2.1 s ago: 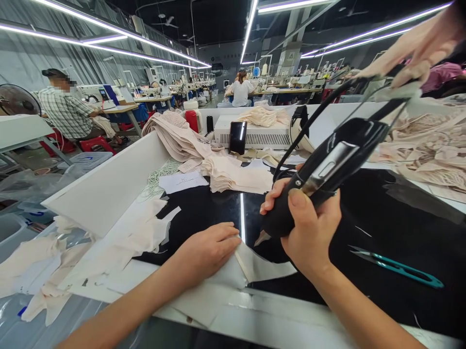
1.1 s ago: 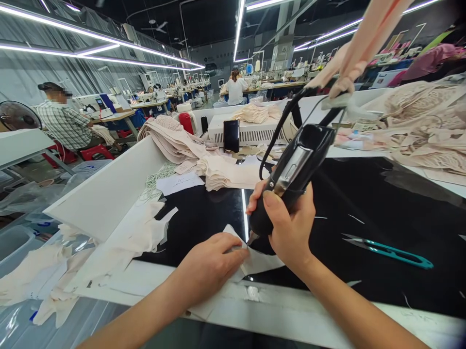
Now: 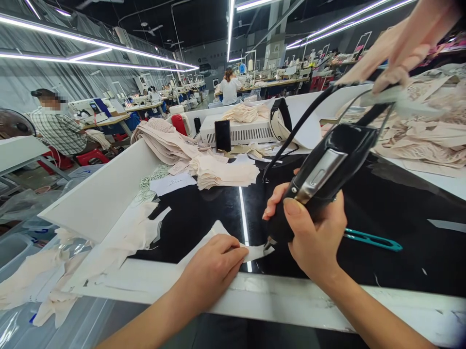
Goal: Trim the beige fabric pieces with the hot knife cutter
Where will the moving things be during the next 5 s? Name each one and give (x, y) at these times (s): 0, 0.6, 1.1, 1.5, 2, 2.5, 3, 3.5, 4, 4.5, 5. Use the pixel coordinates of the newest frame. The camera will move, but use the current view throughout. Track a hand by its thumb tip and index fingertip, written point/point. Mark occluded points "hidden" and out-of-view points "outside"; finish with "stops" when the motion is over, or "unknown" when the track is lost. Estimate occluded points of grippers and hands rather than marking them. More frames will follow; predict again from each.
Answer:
black hot knife cutter: (322, 176) (295, 174) (286, 174) (278, 172) (281, 167) (326, 165) stops
beige fabric piece: (222, 244) (220, 244) (219, 240) (219, 238) (230, 253) (234, 257) (227, 206) (228, 168) (229, 173) stops
beige fabric piece: (137, 231) (137, 231) (137, 231) (137, 231) (137, 231) (137, 231) (137, 231) (137, 231) (137, 231) (137, 231) (139, 248)
left hand: (242, 256)/(250, 258) (239, 258)/(251, 256) (236, 258)/(251, 254) (239, 257)/(251, 253) (231, 248)/(240, 246) (240, 243)/(238, 246) (221, 166)/(225, 164) (209, 152)/(209, 150) (178, 177)/(179, 179) (143, 244)/(143, 239) (145, 249)/(143, 253)
right hand: (281, 196)/(292, 192) (264, 191)/(279, 187) (255, 191)/(271, 187) (250, 189)/(267, 186) (255, 184)/(273, 180) (310, 204)/(315, 196) (233, 209)/(229, 209) (241, 154)/(243, 156) (237, 175)/(235, 171) (223, 208)/(222, 207) (200, 234)/(200, 232)

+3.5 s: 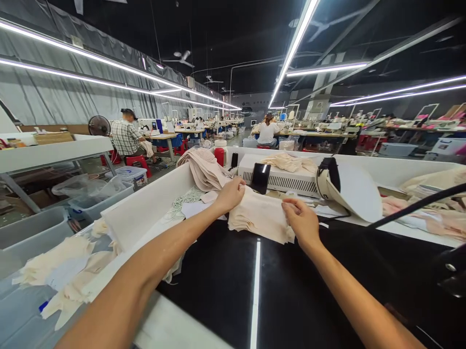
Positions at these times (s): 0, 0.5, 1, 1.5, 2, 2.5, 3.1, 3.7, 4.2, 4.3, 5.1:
beige fabric piece: (161, 254) (161, 254) (161, 254) (171, 269) outside outside (198, 322) (196, 323) (209, 321) (213, 321) (274, 335)
left hand: (246, 189)/(246, 187) (211, 205)/(210, 207) (162, 266)/(163, 259) (166, 276)/(162, 279) (178, 328)/(180, 316) outside/(191, 338) (218, 301)/(214, 297) (226, 280)/(216, 284) (237, 277)/(232, 281) (241, 276)/(237, 280) (272, 307)/(274, 308)
right hand: (279, 201)/(280, 203) (274, 224)/(270, 218) (255, 260)/(251, 257) (226, 285)/(222, 279) (192, 308)/(196, 314) (209, 300)/(207, 306) (233, 266)/(213, 280) (204, 343)/(228, 344) outside outside (291, 347)/outside

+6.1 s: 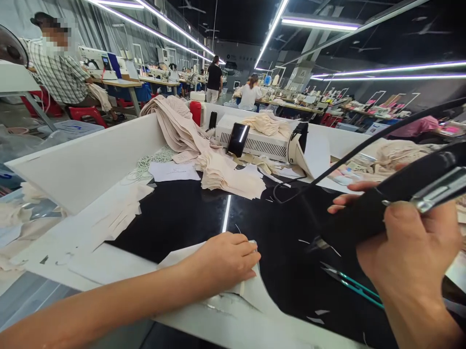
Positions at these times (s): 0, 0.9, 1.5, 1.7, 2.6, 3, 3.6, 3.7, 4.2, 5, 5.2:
black hot knife cutter: (404, 199) (322, 173) (326, 173) (326, 172) (315, 171) (317, 170) (320, 173) stops
left hand: (257, 275)/(261, 268) (254, 271)/(254, 260) (252, 272)/(253, 259) (253, 271)/(253, 259) (250, 272)/(250, 262) (250, 272)/(251, 260) (248, 272)/(252, 260) (248, 270)/(252, 260) (248, 267)/(252, 259) stops
right hand: (373, 193)/(386, 181) (310, 190)/(312, 174) (311, 189)/(315, 169) (309, 189)/(308, 175) (301, 185)/(298, 174) (307, 185)/(299, 177) (302, 191)/(299, 181) (302, 190)/(299, 182) (302, 190)/(298, 178) (308, 184)/(311, 168) (307, 187)/(308, 171)

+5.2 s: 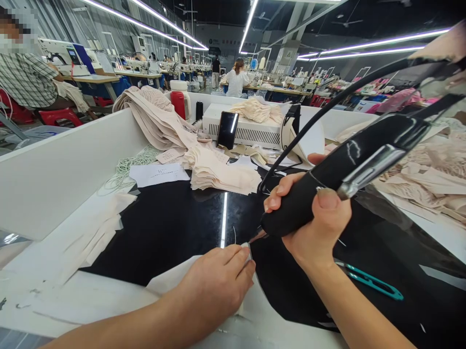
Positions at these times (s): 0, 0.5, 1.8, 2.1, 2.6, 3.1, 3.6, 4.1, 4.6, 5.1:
black hot knife cutter: (346, 172) (341, 174) (336, 176) (336, 176) (335, 177) (331, 178) (331, 179) (330, 180) (360, 178) (401, 210)
beige fabric piece: (252, 297) (252, 297) (252, 298) (251, 299) (251, 298) (251, 298) (250, 298) (251, 298) (244, 291) (231, 279)
left hand: (252, 272)/(253, 262) (251, 274)/(252, 262) (247, 273)/(251, 264) (244, 273)/(247, 267) (242, 272)/(246, 263) (243, 272)/(246, 263) (243, 271)/(245, 264) (242, 271)/(245, 263) (239, 268)/(240, 268) (231, 259)/(236, 247)
right hand: (314, 185)/(310, 161) (308, 188)/(302, 176) (300, 189)/(300, 174) (301, 190)/(297, 173) (302, 192)/(297, 174) (296, 192)/(294, 176) (299, 195)/(295, 181) (292, 192)/(295, 172) (302, 203)/(318, 185) (349, 227)/(346, 208)

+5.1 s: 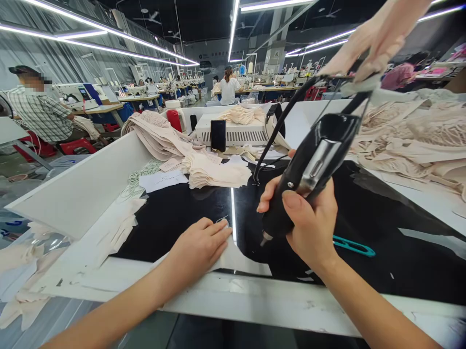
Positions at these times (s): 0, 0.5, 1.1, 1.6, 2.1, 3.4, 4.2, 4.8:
black hot knife cutter: (309, 173) (329, 179) (321, 179) (315, 178) (327, 182) (326, 186) (295, 176) (315, 178)
beige fabric piece: (229, 257) (204, 236) (202, 236) (202, 236) (202, 236) (210, 234) stops
left hand: (228, 240)/(232, 232) (244, 259)/(247, 251) (253, 267)/(254, 253) (253, 267)/(253, 253) (254, 267)/(254, 253) (236, 253)/(240, 253) stops
right hand: (278, 188)/(288, 179) (294, 194)/(303, 188) (288, 192)/(298, 190) (283, 192)/(293, 189) (290, 198)/(298, 189) (291, 200)/(305, 169) (260, 191)/(271, 177) (274, 192)/(286, 171)

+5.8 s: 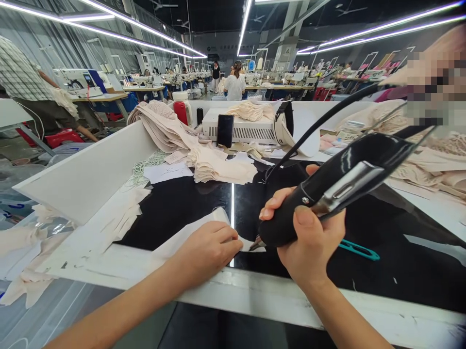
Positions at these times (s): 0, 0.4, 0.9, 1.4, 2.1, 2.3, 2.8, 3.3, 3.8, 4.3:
black hot knife cutter: (335, 187) (334, 189) (333, 189) (329, 188) (336, 187) (333, 187) (333, 186) (341, 187) (330, 181) (321, 174)
beige fabric piece: (210, 222) (210, 221) (210, 220) (210, 220) (209, 220) (209, 220) (209, 221) (210, 220) (221, 231) (217, 261)
left hand: (236, 245)/(241, 250) (240, 248)/(244, 248) (244, 245)/(245, 248) (243, 246)/(246, 245) (242, 252)/(245, 244) (241, 252)/(244, 244) (241, 252)/(243, 245) (242, 252)/(243, 245) (212, 239)/(222, 242) (232, 244)/(239, 235)
right hand: (292, 203)/(300, 193) (291, 204)/(298, 193) (290, 204)/(299, 196) (286, 202)/(297, 193) (292, 202)/(299, 194) (289, 202)/(300, 194) (288, 199)/(301, 195) (296, 198)/(307, 194) (293, 188)/(304, 187) (290, 178)/(297, 180)

